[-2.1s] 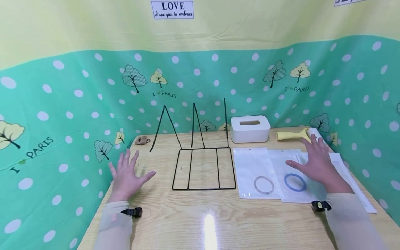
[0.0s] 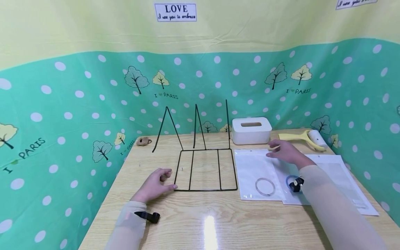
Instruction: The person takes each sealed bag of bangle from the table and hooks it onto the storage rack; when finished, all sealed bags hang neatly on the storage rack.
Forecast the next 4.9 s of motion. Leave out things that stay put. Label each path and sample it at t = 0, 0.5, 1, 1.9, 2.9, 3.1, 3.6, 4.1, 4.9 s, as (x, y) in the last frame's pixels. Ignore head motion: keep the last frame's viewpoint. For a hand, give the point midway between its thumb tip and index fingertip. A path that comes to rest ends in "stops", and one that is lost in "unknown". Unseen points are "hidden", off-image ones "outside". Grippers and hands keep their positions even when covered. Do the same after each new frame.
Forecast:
sealed bag with pinkish-brown bangle: (258, 174) (258, 174) (257, 174) (259, 169) (266, 162) (267, 161) (269, 157) (273, 161) (260, 157)
right hand: (266, 150) (263, 152) (264, 154) (269, 150) (282, 141) (285, 143) (289, 145) (297, 143) (288, 140)

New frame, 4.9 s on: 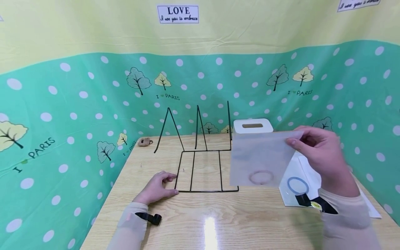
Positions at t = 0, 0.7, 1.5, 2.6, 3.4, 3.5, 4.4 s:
sealed bag with pinkish-brown bangle: (261, 158) (244, 160) (230, 164) (207, 173) (199, 174) (197, 174) (183, 175)
left hand: (175, 185) (174, 185) (169, 176) (178, 181) (176, 182) (175, 181) (160, 178)
right hand: (289, 141) (270, 140) (253, 145) (225, 157) (216, 162) (216, 164) (202, 168)

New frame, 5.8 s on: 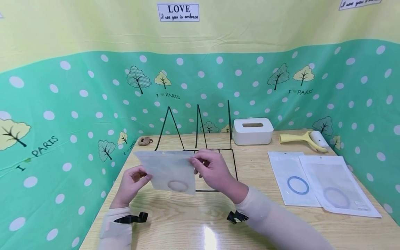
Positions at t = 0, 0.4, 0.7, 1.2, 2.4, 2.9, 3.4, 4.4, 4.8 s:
sealed bag with pinkish-brown bangle: (170, 171) (166, 171) (163, 170) (162, 169) (167, 151) (168, 145) (169, 140) stops
left hand: (147, 177) (144, 176) (142, 175) (141, 174) (147, 158) (148, 151) (150, 145) stops
right hand: (186, 163) (181, 164) (178, 162) (177, 160) (180, 141) (181, 134) (182, 129) stops

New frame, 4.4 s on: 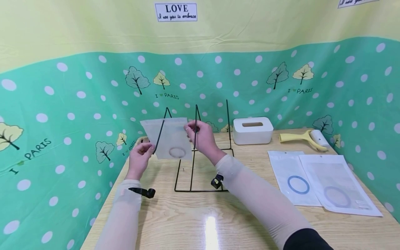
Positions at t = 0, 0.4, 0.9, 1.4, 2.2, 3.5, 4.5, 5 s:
left hand: (150, 146) (150, 146) (150, 148) (148, 149) (143, 159) (166, 176) (171, 183) (173, 184)
right hand: (182, 128) (182, 129) (184, 128) (192, 131) (209, 148) (277, 123) (289, 119) (294, 124)

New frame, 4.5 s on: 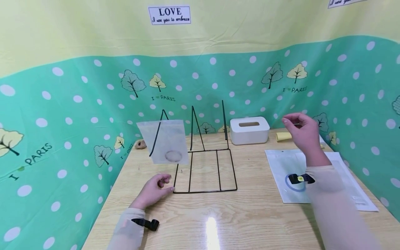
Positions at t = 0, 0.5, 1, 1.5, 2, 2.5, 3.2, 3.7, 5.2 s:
sealed bag with blue bangle: (289, 175) (289, 175) (289, 175) (289, 175) (289, 175) (289, 176) (282, 176) (278, 176) (276, 170)
right hand: (284, 118) (289, 122) (289, 129) (291, 140) (290, 146) (288, 150) (281, 153) (278, 152) (282, 145)

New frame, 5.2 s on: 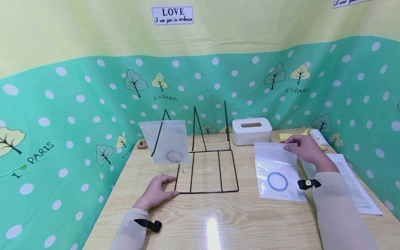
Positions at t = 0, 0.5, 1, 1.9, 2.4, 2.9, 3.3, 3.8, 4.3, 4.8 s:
sealed bag with blue bangle: (279, 171) (280, 170) (281, 167) (278, 161) (279, 153) (283, 151) (285, 149) (286, 150) (284, 152) (275, 155)
right hand: (284, 147) (286, 146) (289, 141) (294, 138) (295, 135) (301, 129) (306, 127) (312, 128) (314, 130) (305, 133)

